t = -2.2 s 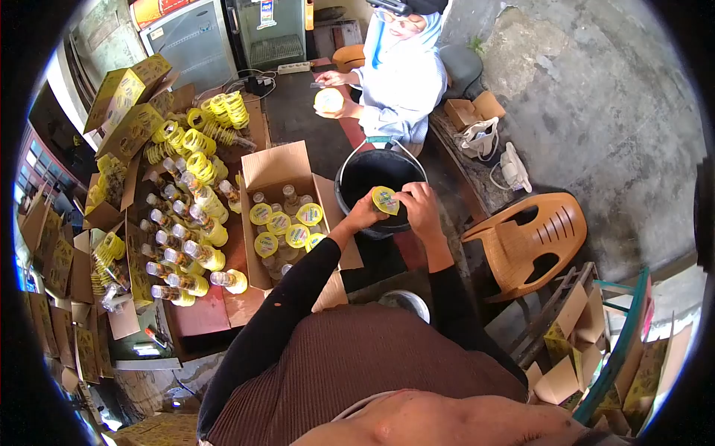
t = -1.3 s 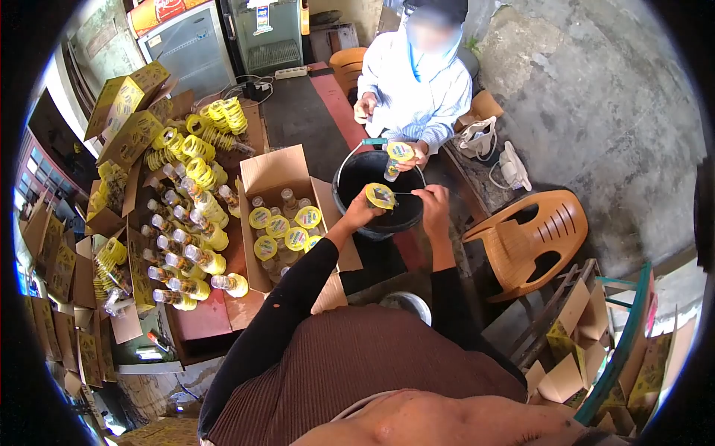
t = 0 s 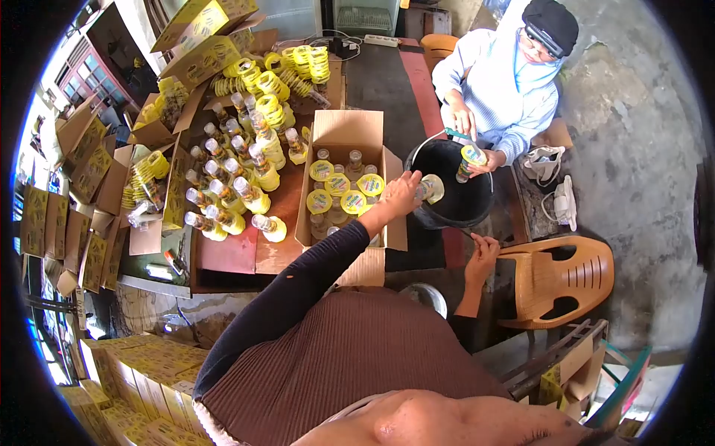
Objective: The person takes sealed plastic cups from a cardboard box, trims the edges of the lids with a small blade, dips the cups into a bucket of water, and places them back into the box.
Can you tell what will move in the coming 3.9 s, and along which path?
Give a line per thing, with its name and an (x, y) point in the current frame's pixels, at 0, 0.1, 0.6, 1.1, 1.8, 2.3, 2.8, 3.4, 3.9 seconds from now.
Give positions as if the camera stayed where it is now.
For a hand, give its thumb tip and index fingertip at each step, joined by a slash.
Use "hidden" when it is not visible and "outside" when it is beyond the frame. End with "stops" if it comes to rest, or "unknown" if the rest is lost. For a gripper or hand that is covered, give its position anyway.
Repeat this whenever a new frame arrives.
small metal blade: (467, 234) (463, 236) (454, 255) (446, 270) (440, 278) (438, 271) (424, 246) (418, 234) (412, 227)
plastic cup with yellow lid: (427, 190) (425, 189) (430, 181) (428, 185) (353, 101) (359, 107) stops
left hand: (416, 199)/(422, 171) (419, 197)/(422, 174) (415, 190)/(427, 176) (409, 191)/(428, 178) (343, 102)/(340, 102) (356, 150)/(355, 142) (352, 233)/(361, 215) (340, 231)/(337, 224) (330, 226)/(329, 224)
right hand: (477, 239)/(474, 231) (476, 241)/(472, 233) (464, 257)/(462, 251) (459, 283)/(457, 275) (449, 289)/(450, 282) (448, 281)/(448, 274) (438, 257)/(437, 249) (433, 240)/(431, 233) (428, 231)/(426, 224)

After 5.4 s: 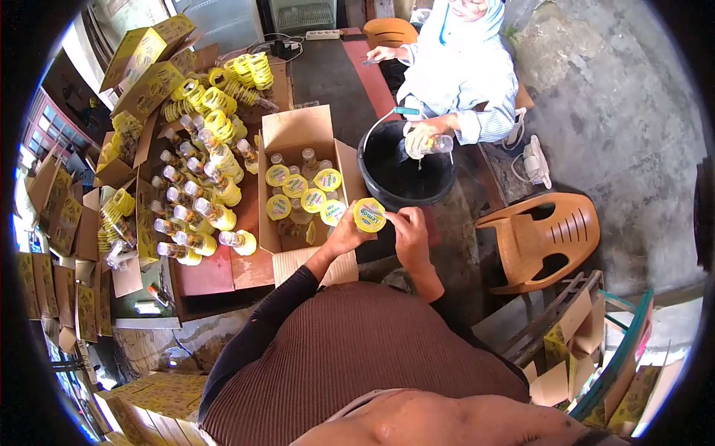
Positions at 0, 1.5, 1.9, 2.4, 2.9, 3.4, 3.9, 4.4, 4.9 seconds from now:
small metal blade: (381, 213) (419, 164) (408, 160) (403, 160) (409, 160) (440, 181) (433, 209) (428, 211) (427, 216)
plastic cup with yellow lid: (368, 216) (396, 165) (399, 167) (400, 167) (400, 167) (393, 163) (390, 176) (392, 169) (384, 172)
left hand: (374, 228)/(372, 203) (403, 180)/(402, 154) (402, 181)/(404, 153) (402, 179)/(404, 153) (401, 181)/(403, 154) (399, 175)/(390, 149) (382, 186)/(382, 158) (381, 178)/(385, 158) (375, 185)/(386, 169)
right hand: (395, 220)/(388, 209) (432, 169)/(427, 160) (422, 165)/(414, 156) (417, 162)/(410, 155) (421, 162)/(415, 157) (463, 183)/(457, 179) (453, 212)/(447, 207) (447, 215)/(442, 210) (445, 219)/(442, 213)

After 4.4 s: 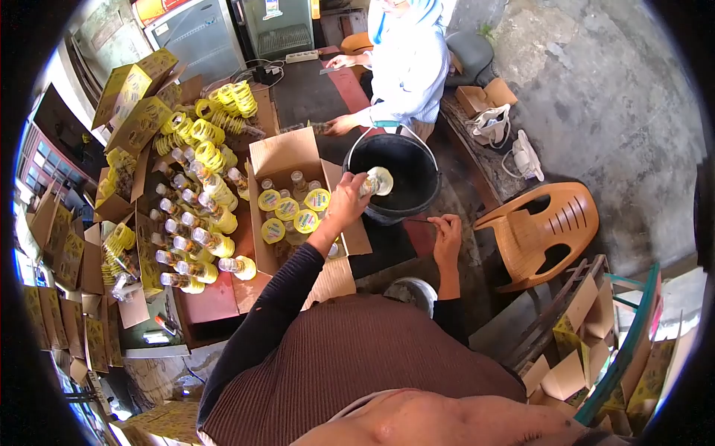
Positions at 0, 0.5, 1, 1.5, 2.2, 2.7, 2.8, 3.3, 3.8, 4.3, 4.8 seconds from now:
small metal blade: (417, 220) (416, 224) (409, 233) (402, 247) (366, 254) (367, 255) (375, 256) (386, 249) (386, 253) (352, 231) (370, 196)
plastic cup with yellow lid: (375, 183) (368, 187) (358, 176) (347, 183) (218, 240) (240, 258) stops
plastic cup with yellow lid: hidden hidden hidden hidden hidden hidden hidden hidden (302, 253) (313, 239) (357, 202)
left hand: (367, 193)/(368, 173) (362, 200)/(371, 184) (359, 196)/(369, 181) (348, 200)/(353, 183) (217, 240)/(212, 230) (246, 243)/(244, 233) (245, 231)/(241, 221) (306, 252)/(308, 244) (301, 256)/(304, 242) (322, 246)/(307, 222) (364, 213)/(350, 184)
right hand: (436, 221)/(431, 216) (435, 225)/(430, 220) (426, 233)/(419, 228) (417, 249)/(411, 244) (384, 255)/(379, 249) (387, 260)/(381, 253) (393, 262)/(388, 255) (404, 256)/(399, 248) (402, 254)/(398, 249) (373, 231)/(366, 225) (384, 201)/(374, 192)

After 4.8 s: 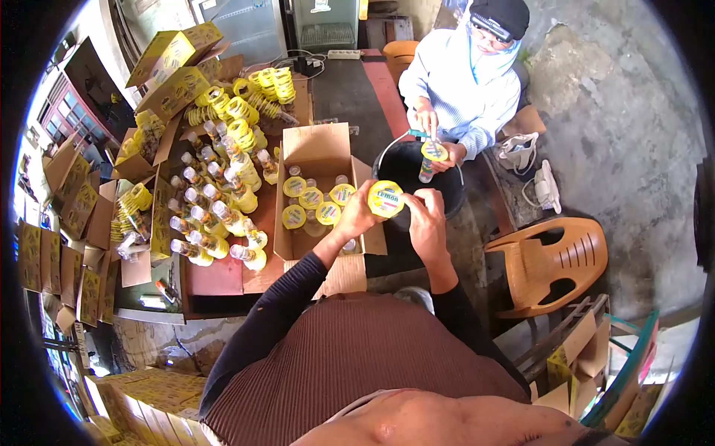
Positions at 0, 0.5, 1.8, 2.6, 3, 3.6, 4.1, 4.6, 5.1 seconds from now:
small metal blade: (400, 196) (423, 188) (419, 190) (454, 222) (445, 236) (438, 238) (434, 236) (429, 238) (420, 247)
plastic cup with yellow lid: (384, 201) (416, 189) (411, 198) (401, 177) (399, 189) (401, 177) (397, 182) (394, 188) (390, 182)
left hand: (389, 212)/(381, 182) (423, 198)/(415, 174) (416, 209)/(410, 184) (413, 187)/(400, 169) (403, 195)/(393, 171) (396, 187)/(392, 169) (385, 194)/(393, 179) (381, 200)/(392, 185) (387, 193)/(380, 176)
right hand: (412, 203)/(405, 192) (430, 192)/(427, 185) (429, 193)/(425, 188) (471, 230)/(465, 221) (463, 240)/(457, 234) (451, 241)/(449, 237) (449, 239)/(446, 234) (443, 243)/(439, 238) (431, 250)/(428, 246)

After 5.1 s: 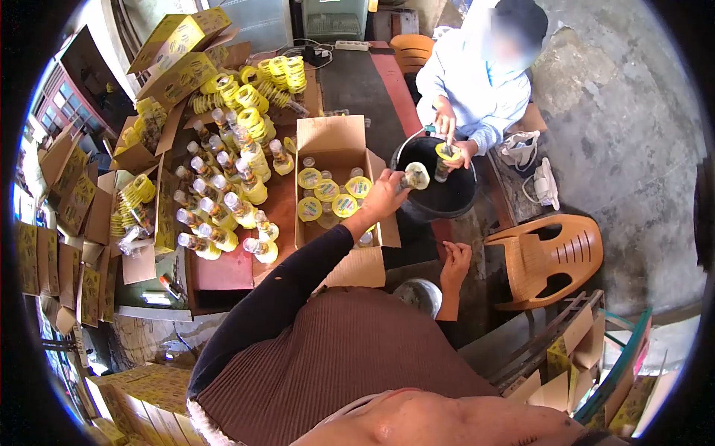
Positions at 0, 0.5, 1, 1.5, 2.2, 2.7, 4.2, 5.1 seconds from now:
small metal blade: (438, 241) (427, 247) (389, 246) (390, 262) (398, 259) (408, 253) (409, 230) (411, 227)
plastic cup with yellow lid: (411, 177) (332, 179) (234, 214) (251, 216) (259, 198) (286, 202) (286, 202) hidden
plastic cup with yellow lid: (365, 237) (365, 237) (365, 237) (365, 237) (365, 237) (365, 237) (362, 238) (340, 227)
left hand: (409, 188)/(402, 170) (327, 194)/(324, 181) (240, 215)/(230, 202) (261, 205)/(261, 193) (266, 194)/(262, 178) (282, 204)/(270, 188) (370, 240)/(356, 231) (324, 224)/(316, 219)
right hand: (449, 244)/(446, 239) (434, 253)/(432, 248) (401, 248)/(398, 242) (405, 269)/(402, 263) (411, 265)/(410, 259) (424, 259)/(422, 254) (423, 233)/(421, 227) (427, 228)/(424, 223)

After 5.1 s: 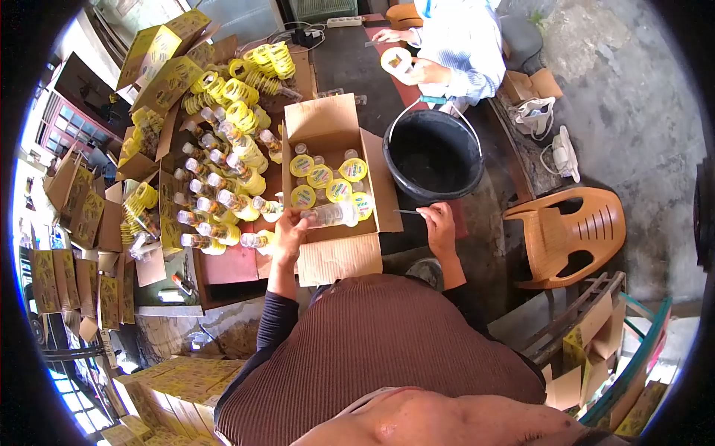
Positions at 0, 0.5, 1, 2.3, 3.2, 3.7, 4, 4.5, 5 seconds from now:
small metal blade: (407, 212) (437, 201) (473, 184) (439, 170) (470, 184) (441, 179) (421, 162) (408, 166) (406, 163)
plastic cup with yellow lid: (332, 215) (379, 206) (425, 158) (425, 171) (406, 163) (366, 184) (351, 193) (336, 203) (345, 203)
left hand: (312, 215)/(305, 209) (374, 227)/(381, 194) (433, 172)/(428, 147) (429, 185)/(431, 161) (408, 148)/(411, 140) (353, 158)/(382, 161) (335, 165)/(370, 169) (320, 179)/(354, 182) (327, 185)/(355, 184)
right hand: (424, 212)/(420, 206) (454, 204)/(452, 200) (488, 195)/(487, 189) (444, 173)/(443, 165) (484, 194)/(482, 188) (457, 186)/(453, 180) (434, 165)/(431, 158) (420, 170)/(417, 164) (420, 170)/(417, 162)

